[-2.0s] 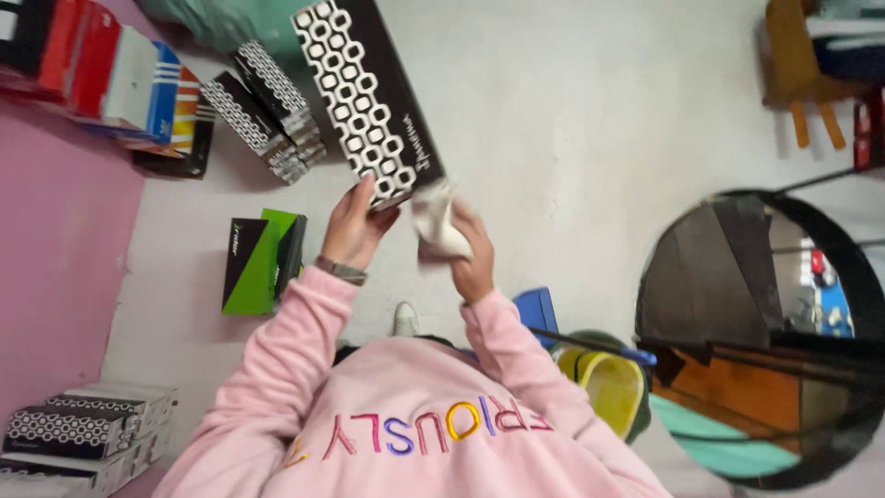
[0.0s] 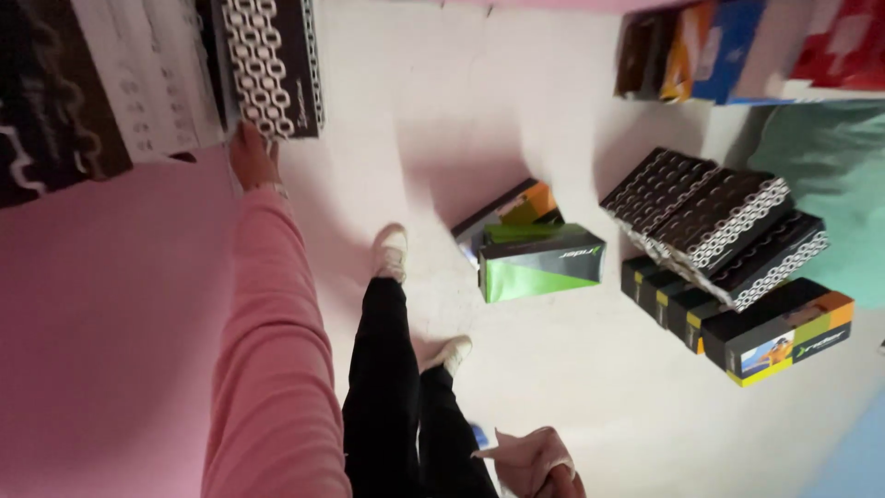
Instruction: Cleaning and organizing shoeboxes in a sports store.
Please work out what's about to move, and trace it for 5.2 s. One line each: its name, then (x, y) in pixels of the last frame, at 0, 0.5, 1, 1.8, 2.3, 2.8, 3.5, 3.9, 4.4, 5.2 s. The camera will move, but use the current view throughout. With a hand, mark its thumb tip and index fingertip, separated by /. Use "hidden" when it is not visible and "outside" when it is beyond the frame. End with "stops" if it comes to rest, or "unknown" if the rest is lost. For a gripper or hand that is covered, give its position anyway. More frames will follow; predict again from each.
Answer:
off-white cleaning cloth: hidden hidden (517, 472) outside (714, 343) (702, 330) outside outside outside outside
black-and-white patterned Ipanema shoebox: (777, 260) (777, 260) (777, 260) (777, 260) (777, 260) (758, 307) outside outside outside outside
left hand: (244, 124)/(252, 120) (290, 120)/(306, 127) (359, 189)/(375, 196) (694, 303)/(681, 286) (698, 263)/(688, 253) (701, 285)/(698, 270) outside/(751, 491) outside outside outside

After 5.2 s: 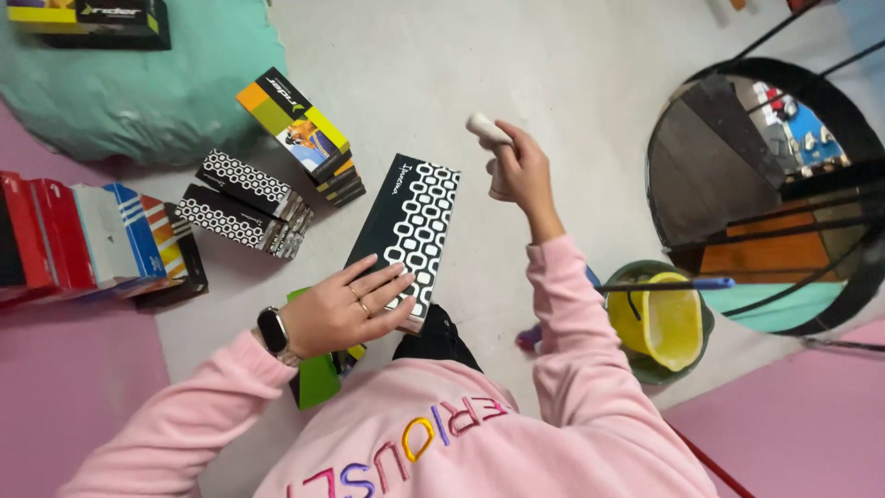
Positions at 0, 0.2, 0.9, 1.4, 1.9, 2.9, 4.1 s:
off-white cleaning cloth: (491, 144) (385, 175) (456, 116) (457, 189) (362, 324) (323, 212) (353, 307)
black-and-white patterned Ipanema shoebox: (407, 238) (409, 233) (367, 171) (338, 127) (291, 220) (323, 258) (242, 232)
left hand: (386, 317)/(408, 300) (385, 313)/(409, 299) (324, 213)/(283, 190) (263, 185)/(249, 172) (368, 252)/(367, 227) (365, 327)/(372, 307) (218, 307)/(220, 299)
right hand: (504, 147)/(497, 124) (437, 194)/(408, 168) (458, 135)/(462, 108) (472, 181)/(472, 163) (365, 330)/(322, 278) (370, 237)/(326, 223) (348, 275)/(336, 279)

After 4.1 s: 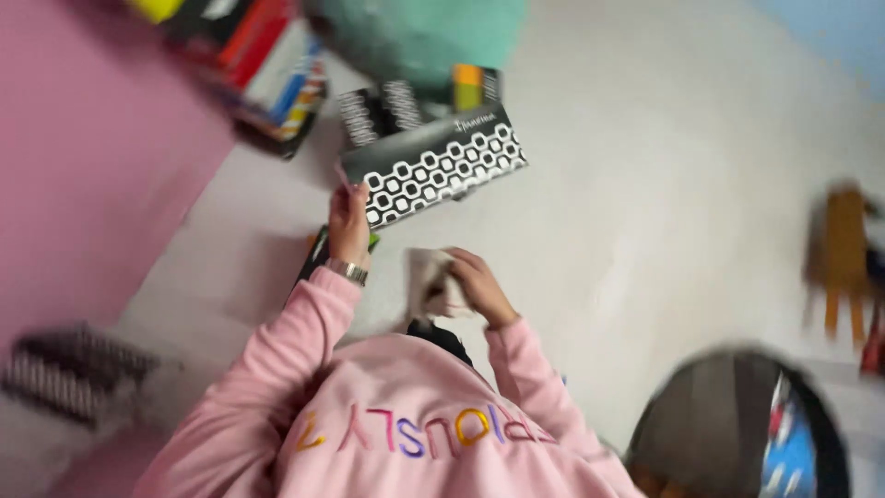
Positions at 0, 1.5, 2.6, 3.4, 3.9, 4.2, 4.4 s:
off-white cleaning cloth: (431, 284) (369, 343) (508, 361) (507, 349) (544, 263) (609, 218) (587, 264)
black-and-white patterned Ipanema shoebox: (434, 166) (97, 346) hidden hidden hidden hidden hidden
black-and-white patterned Ipanema shoebox: (359, 118) (359, 118) (359, 118) (388, 152) (499, 215) (606, 187) (626, 192)
left hand: (358, 191)/(359, 185) (125, 373)/(136, 368) (390, 169)/(375, 182) (373, 169)/(370, 181) (440, 248)/(438, 235) (527, 214)/(530, 200) (550, 211)/(553, 193)
right hand: (453, 261)/(440, 254) (366, 324)/(370, 334) (514, 355)/(513, 349) (510, 347)/(506, 342) (560, 273)/(565, 255) (563, 241)/(585, 209) (576, 287)/(583, 262)

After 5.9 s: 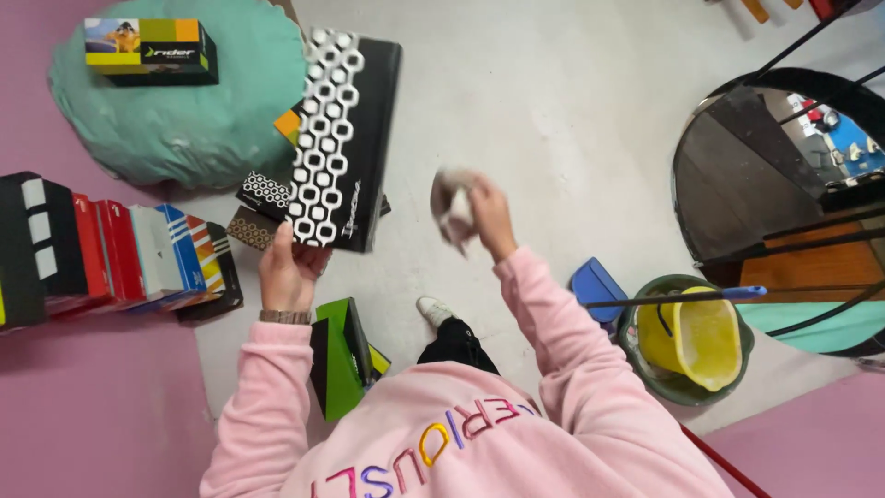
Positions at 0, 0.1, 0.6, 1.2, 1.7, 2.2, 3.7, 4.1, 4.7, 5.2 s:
off-white cleaning cloth: (452, 208) (451, 144) (405, 239) (403, 224) (309, 226) (316, 221) (427, 380) (426, 396) (426, 395) (451, 384)
black-and-white patterned Ipanema shoebox: (343, 141) (360, 151) (359, 138) (356, 163) (288, 198) (235, 204) outside outside outside outside
left hand: (286, 225)/(299, 215) (293, 230)/(313, 223) (296, 216)/(315, 208) (342, 233)/(324, 203) (278, 262)/(323, 241) (245, 255)/(289, 224) outside outside outside outside
right hand: (466, 185)/(456, 169) (472, 132)/(467, 110) (426, 232)/(405, 225) (372, 246)/(390, 189) (314, 280)/(294, 247) (350, 267)/(312, 246) (419, 366)/(409, 362) (421, 378)/(409, 375) (425, 381)/(412, 377) (446, 370)/(436, 366)

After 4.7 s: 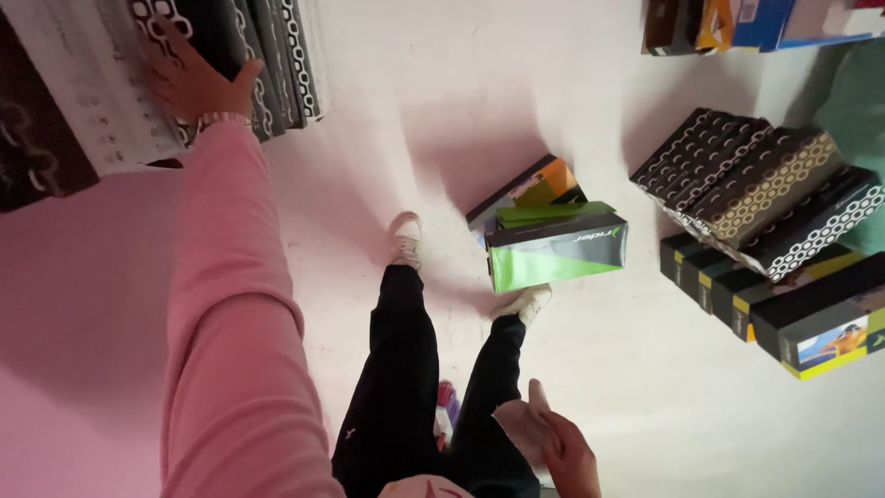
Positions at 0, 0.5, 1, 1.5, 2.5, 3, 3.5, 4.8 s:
off-white cleaning cloth: (526, 427) (513, 423) (507, 408) (508, 413) (521, 420) (514, 436) (506, 404) (696, 465)
black-and-white patterned Ipanema shoebox: (191, 58) (218, 40) (218, 40) (218, 40) (218, 40) hidden hidden hidden
left hand: (261, 62)/(158, 20) (340, 90)/(330, 29) (297, 97)/(306, 69) (286, 114)/(291, 94) (342, 169)/(337, 149) (297, 145)/(295, 119) (285, 133)/(285, 107) (697, 318)/(732, 308)
right hand: (549, 442)/(550, 413) (533, 424)/(533, 401) (532, 413)/(530, 395) (526, 408)/(527, 397) (549, 449)/(553, 423) (541, 455)/(537, 433) (528, 419)/(525, 403) (701, 490)/(690, 467)

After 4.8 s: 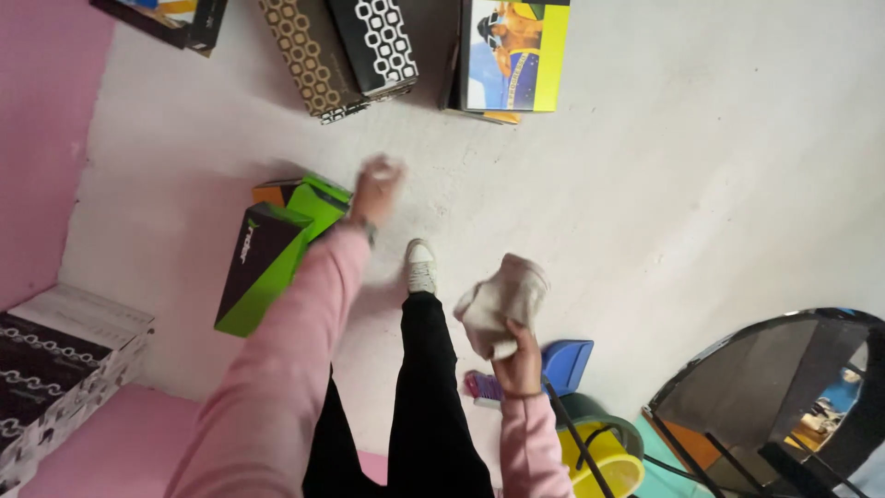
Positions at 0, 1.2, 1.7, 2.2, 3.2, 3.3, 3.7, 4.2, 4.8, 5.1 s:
off-white cleaning cloth: (501, 304) (467, 304) (465, 364) (434, 495) hidden hidden outside hidden outside hidden
black-and-white patterned Ipanema shoebox: (375, 46) (335, 95) (359, 325) (281, 426) outside hidden hidden outside hidden hidden
left hand: (402, 192)/(400, 161) (300, 215)/(286, 204) unknown
right hand: (516, 322)/(506, 307) (487, 326)/(476, 292) (394, 410)/(436, 325) outside/(502, 442) unknown

